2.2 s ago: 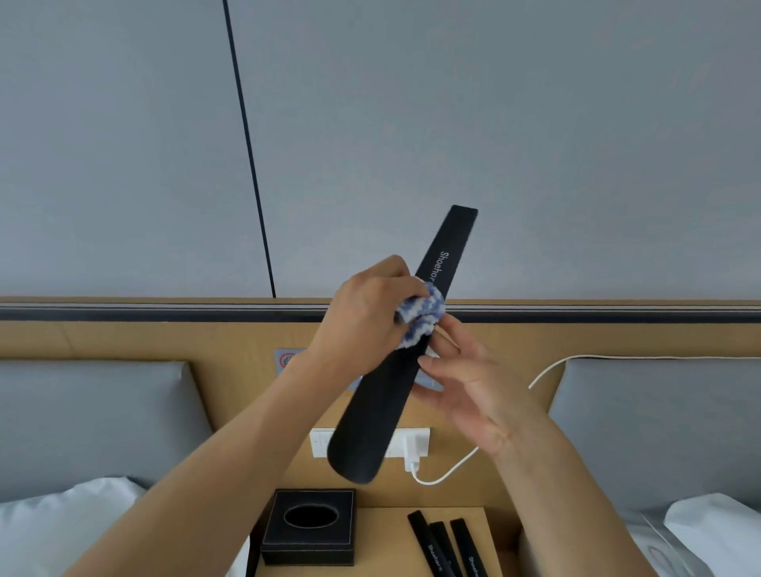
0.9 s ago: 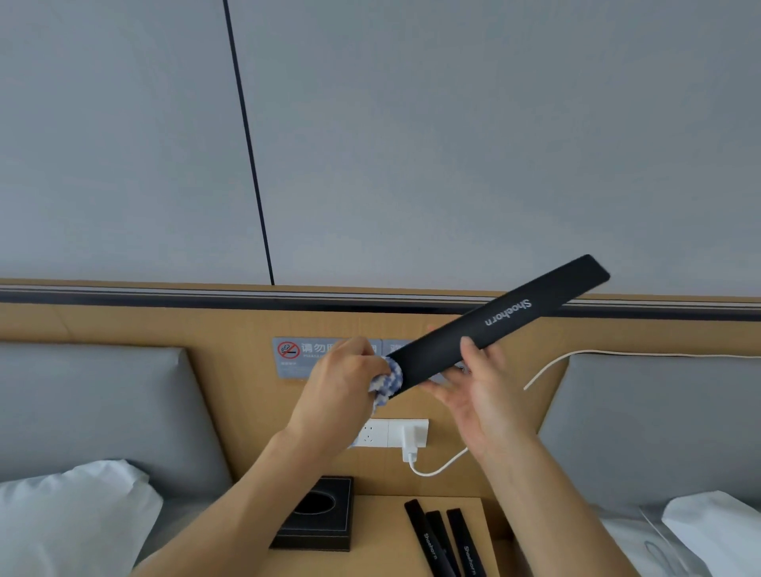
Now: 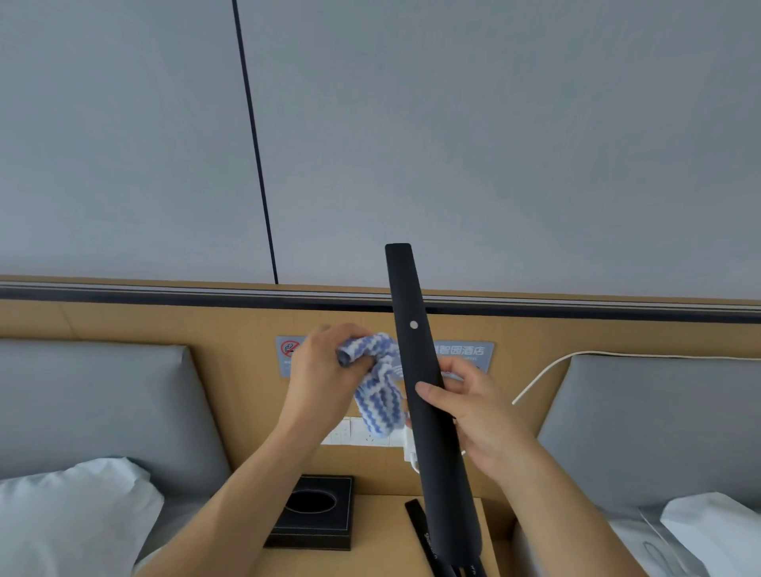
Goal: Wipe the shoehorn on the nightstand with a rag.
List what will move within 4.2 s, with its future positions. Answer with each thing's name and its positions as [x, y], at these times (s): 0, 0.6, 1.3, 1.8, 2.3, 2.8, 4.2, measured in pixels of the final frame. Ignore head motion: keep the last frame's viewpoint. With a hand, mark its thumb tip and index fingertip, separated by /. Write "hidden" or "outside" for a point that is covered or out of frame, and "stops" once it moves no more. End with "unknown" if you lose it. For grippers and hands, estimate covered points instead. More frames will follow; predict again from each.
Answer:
black shoehorn: [426, 393] [415, 399] [400, 372] [397, 358] [446, 354] [460, 363] [479, 527]
blue and white striped rag: [378, 381] [394, 361] [384, 264] [414, 328] [394, 371] [349, 376] [388, 504]
left hand: [372, 352]/[375, 336] [372, 356]/[398, 346] [368, 251]/[385, 235] [402, 320]/[421, 302] [382, 372]/[402, 363] [337, 392]/[355, 386] [376, 502]/[395, 480]
right hand: [416, 389]/[416, 371] [416, 402]/[406, 374] [401, 366]/[391, 337] [409, 362]/[405, 312] [474, 342]/[458, 336] [502, 354]/[478, 339] [470, 544]/[475, 498]

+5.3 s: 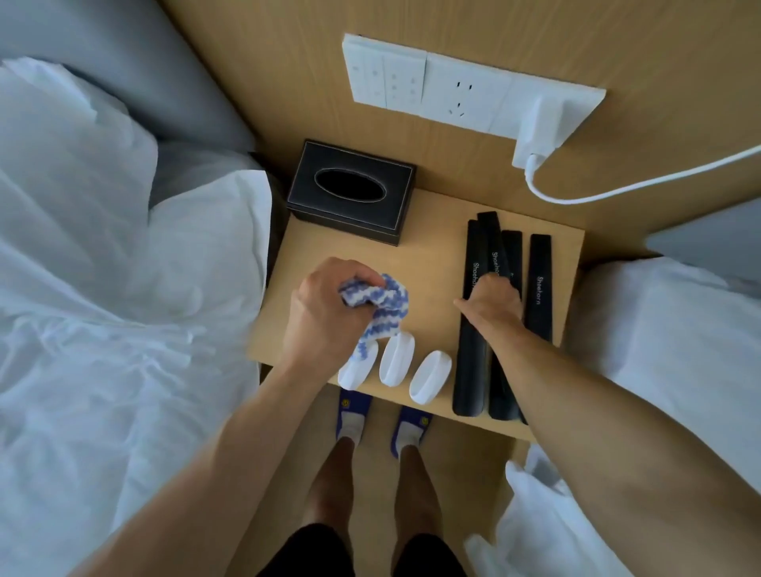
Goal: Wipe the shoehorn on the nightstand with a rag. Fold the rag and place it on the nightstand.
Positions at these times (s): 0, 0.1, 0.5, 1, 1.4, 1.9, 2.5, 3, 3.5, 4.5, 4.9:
black shoehorn: [473, 327] [473, 325] [480, 354] stops
blue and white striped rag: [380, 307] [380, 304] [400, 287] [519, 248] hidden hidden hidden hidden outside outside hidden
left hand: [369, 304]/[380, 286] [367, 302]/[381, 283] [389, 280]/[404, 260] [525, 154]/[499, 160] unknown
right hand: [457, 301]/[484, 294] [460, 297]/[484, 291] [450, 272]/[448, 280] [580, 228]/[587, 208] unknown

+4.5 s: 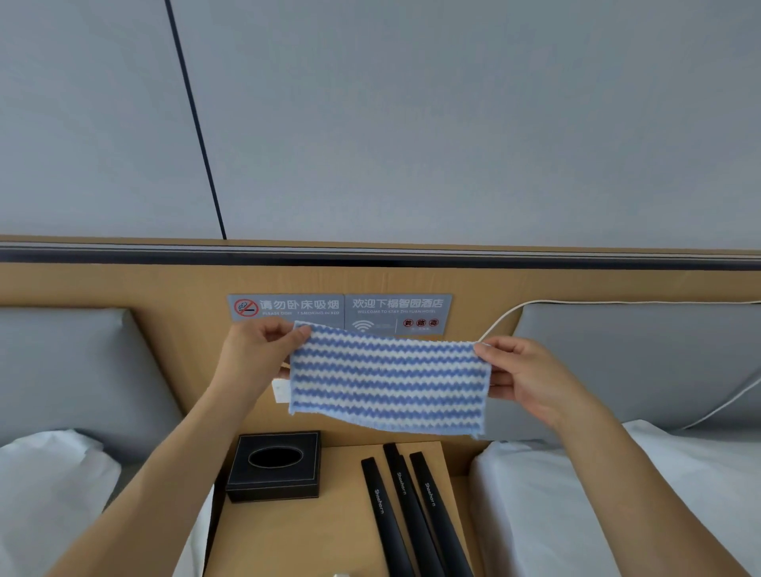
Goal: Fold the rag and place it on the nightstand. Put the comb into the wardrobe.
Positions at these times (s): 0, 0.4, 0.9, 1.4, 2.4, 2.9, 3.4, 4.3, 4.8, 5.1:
blue and white striped rag: [389, 381] [392, 398] [399, 407] [394, 404] [379, 414] [336, 435] [301, 515] [280, 524] [279, 530] [275, 531]
left hand: [306, 328]/[304, 342] [371, 351]/[366, 362] [400, 366]/[395, 370] [382, 360]/[376, 372] [351, 412]/[362, 391] [307, 397]/[319, 413] [270, 484]/[276, 497] [262, 541]/[264, 512] [270, 551]/[268, 510] [270, 548]/[265, 513]
right hand: [471, 347]/[465, 356] [422, 358]/[415, 360] [409, 366]/[397, 365] [410, 364]/[400, 365] [404, 381]/[396, 380] [366, 408]/[362, 413] [323, 494]/[322, 492] [296, 543]/[297, 515] [290, 552]/[292, 508] [299, 547]/[300, 511]

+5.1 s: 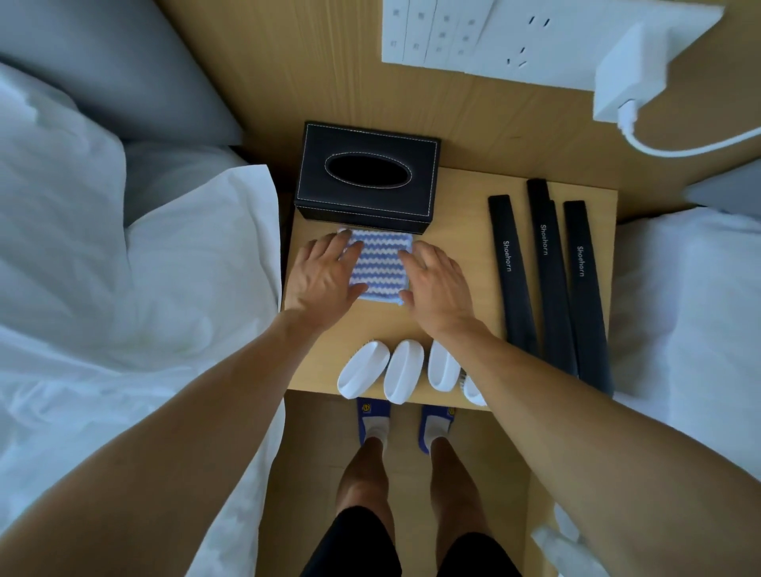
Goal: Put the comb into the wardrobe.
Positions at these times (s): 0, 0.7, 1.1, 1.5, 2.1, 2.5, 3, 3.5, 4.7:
white oval brush comb: [403, 371] [414, 362] [414, 371] [551, 302] hidden hidden hidden hidden hidden
white oval brush comb: [444, 366] [447, 362] [447, 360] [626, 332] hidden hidden hidden hidden hidden
left hand: [363, 286]/[355, 244] [415, 368]/[401, 353] [416, 352]/[398, 349] [567, 294]/[546, 291] unknown
right hand: [401, 292]/[403, 252] [460, 362]/[462, 358] [443, 359]/[446, 350] [640, 314]/[625, 303] unknown

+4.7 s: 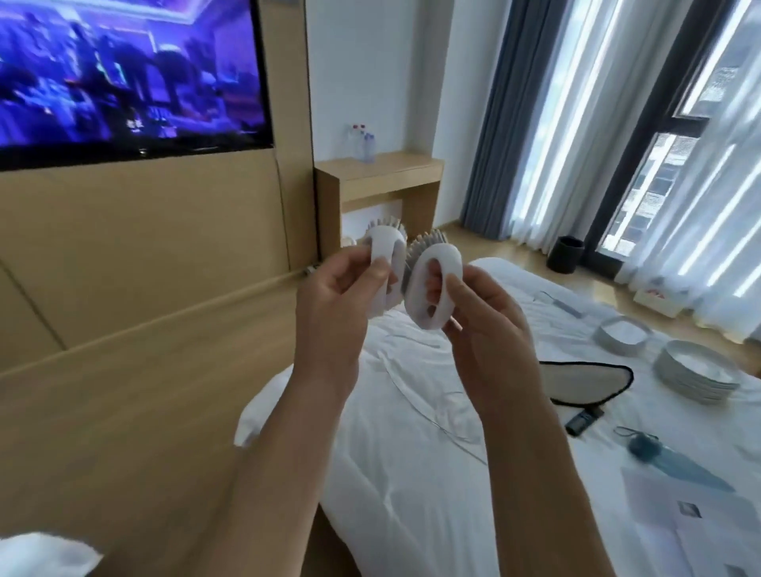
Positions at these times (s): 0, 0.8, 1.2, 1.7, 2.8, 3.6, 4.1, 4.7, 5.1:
white oval brush comb: [384, 264] [159, 240] outside outside outside outside outside outside hidden
white oval brush comb: [432, 282] [199, 240] [54, 205] outside outside outside outside outside hidden
left hand: [383, 259]/[390, 251] [155, 239]/[166, 231] outside/[2, 195] outside outside outside outside outside unknown
right hand: [448, 280]/[432, 271] [208, 229]/[196, 239] [63, 197]/[51, 200] outside outside outside outside outside unknown

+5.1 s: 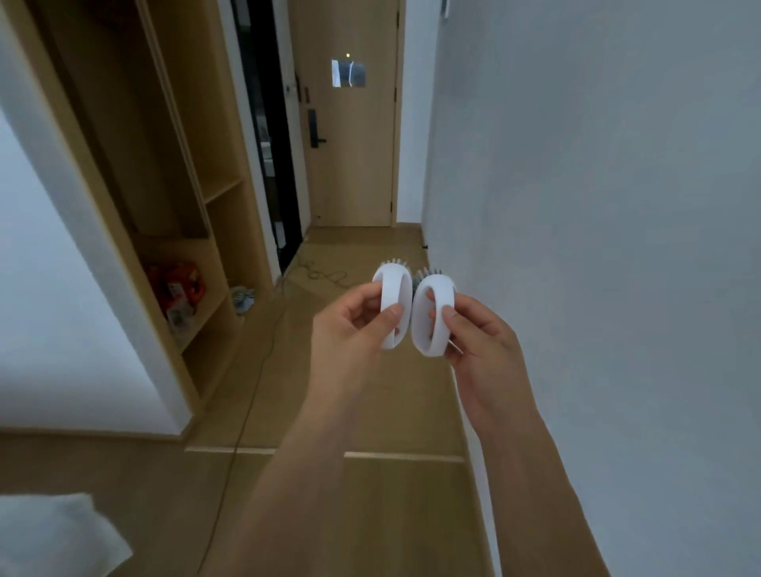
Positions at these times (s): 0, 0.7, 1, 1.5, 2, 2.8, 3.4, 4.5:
white oval brush comb: [394, 303] [353, 130] [341, 91] [325, 105] [309, 108] [273, 111] [227, 117] [174, 153]
white oval brush comb: [432, 313] [386, 136] [360, 98] [343, 108] [320, 108] [282, 111] [234, 116] [184, 156]
left hand: [400, 307]/[399, 280] [360, 138]/[355, 127] [346, 98]/[344, 86] [328, 107]/[326, 100] [310, 107]/[309, 103] [273, 109]/[270, 107] [227, 114]/[224, 113] [176, 148]/[165, 148]
right hand: [443, 312]/[432, 294] [387, 136]/[388, 121] [361, 97]/[362, 88] [345, 106]/[344, 103] [320, 108]/[318, 103] [282, 111]/[281, 105] [233, 112]/[231, 112] [179, 150]/[174, 147]

